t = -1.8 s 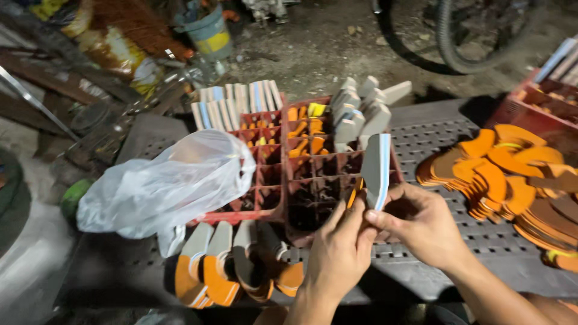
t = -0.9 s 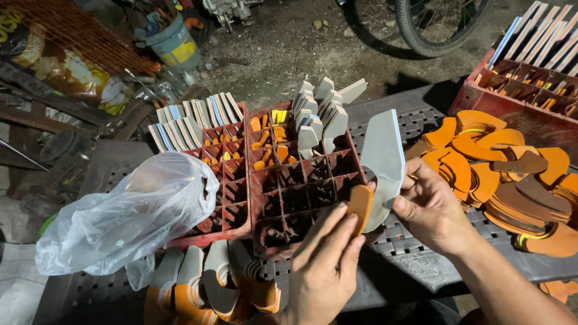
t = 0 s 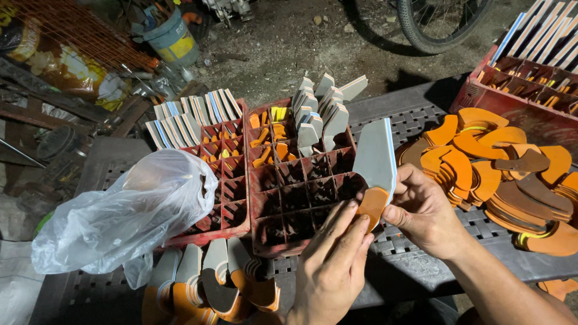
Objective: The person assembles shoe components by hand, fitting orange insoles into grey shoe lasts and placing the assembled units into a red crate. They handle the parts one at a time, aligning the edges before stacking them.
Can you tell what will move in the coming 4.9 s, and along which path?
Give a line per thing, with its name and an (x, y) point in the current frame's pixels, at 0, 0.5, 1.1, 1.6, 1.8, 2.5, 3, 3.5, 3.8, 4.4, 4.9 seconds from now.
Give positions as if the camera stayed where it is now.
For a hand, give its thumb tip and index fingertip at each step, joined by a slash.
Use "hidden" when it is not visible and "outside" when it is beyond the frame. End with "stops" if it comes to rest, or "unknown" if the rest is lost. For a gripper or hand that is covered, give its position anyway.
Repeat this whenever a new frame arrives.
grey curved foam piece with blue-striped edge: (377, 168) (376, 167) (373, 162) (369, 162) (368, 161) (376, 165) (353, 172) (364, 184) (359, 182) (339, 208) (316, 198)
orange curved foam piece: (371, 208) (371, 207) (379, 210) (384, 211) (382, 211) (365, 209) (362, 215) (359, 221) (357, 224) (346, 246) hidden
left hand: (371, 238)/(363, 216) (372, 236)/(366, 215) (377, 250)/(351, 205) (389, 250)/(360, 210) (386, 249)/(359, 210) (375, 239)/(340, 197) (349, 210)/(346, 202) (351, 220)/(358, 215) (339, 215)/(350, 214) (311, 206)/(351, 211) (277, 204)/(326, 222)
right hand: (387, 211)/(386, 190) (388, 212)/(385, 189) (405, 189)/(383, 175) (410, 192)/(384, 176) (408, 190)/(381, 174) (385, 200)/(388, 181) (371, 194)/(381, 186) (355, 195)/(356, 201) (354, 197)/(347, 198) (336, 220)/(334, 211) (325, 203)/(320, 202)

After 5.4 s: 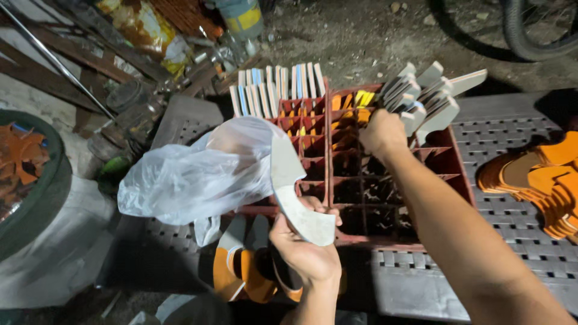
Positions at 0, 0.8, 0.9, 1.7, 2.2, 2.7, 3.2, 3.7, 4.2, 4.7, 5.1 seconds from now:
grey curved foam piece with blue-striped edge: (287, 188) (316, 183) (318, 180) (303, 185) (367, 189) (436, 180) (454, 181) (453, 182) (456, 182) (457, 182) (444, 187)
orange curved foam piece: hidden hidden hidden hidden (355, 190) (420, 207) (442, 211) (441, 212) (444, 211) (446, 213) (428, 204)
orange curved foam piece: hidden hidden hidden (360, 120) (432, 185) (456, 217) (453, 217) (455, 218) (455, 214) (457, 212) (450, 225)
left hand: (288, 209)/(306, 205) (307, 204)/(330, 198) (307, 201)/(333, 195) (298, 203)/(321, 200) (358, 202)/(376, 203) (433, 226)/(406, 197) (469, 235)/(460, 209) (464, 234)/(455, 211) (468, 235)/(458, 212) (471, 237)/(460, 214) (443, 222)/(456, 211)
right hand: (358, 128)/(370, 125) (364, 121)/(368, 116) (368, 109)/(366, 106) (364, 125)/(364, 123) (434, 194)/(428, 175) (463, 223)/(454, 191) (461, 228)/(454, 194) (463, 228)/(456, 194) (462, 226)/(456, 194) (462, 226)/(453, 197) (455, 228)/(449, 199)

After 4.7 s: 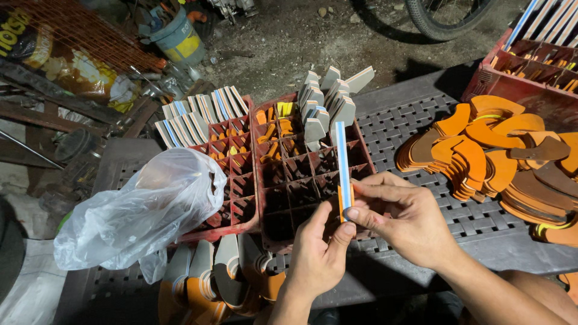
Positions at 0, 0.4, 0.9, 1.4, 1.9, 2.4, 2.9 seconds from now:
grey curved foam piece with blue-striped edge: (344, 175) (339, 181) (330, 179) (326, 181) (310, 185) (333, 176) (383, 184)
orange curved foam piece: (340, 204) (330, 199) (323, 198) (316, 198) (309, 197) (322, 201) hidden
orange curved foam piece: (352, 200) (350, 213) (328, 205) (329, 205) (324, 195) (343, 219) (345, 208)
left hand: (355, 221)/(352, 202) (337, 213)/(354, 200) (309, 201)/(334, 196) (314, 202)/(335, 198) (320, 199)/(327, 200) (331, 224)/(354, 213) (350, 220)/(357, 211)
right hand: (356, 213)/(350, 188) (354, 215)/(351, 189) (361, 237)/(346, 223) (365, 236)/(347, 222) (354, 239)/(345, 227) (386, 225)/(363, 190) (363, 208)/(362, 199)

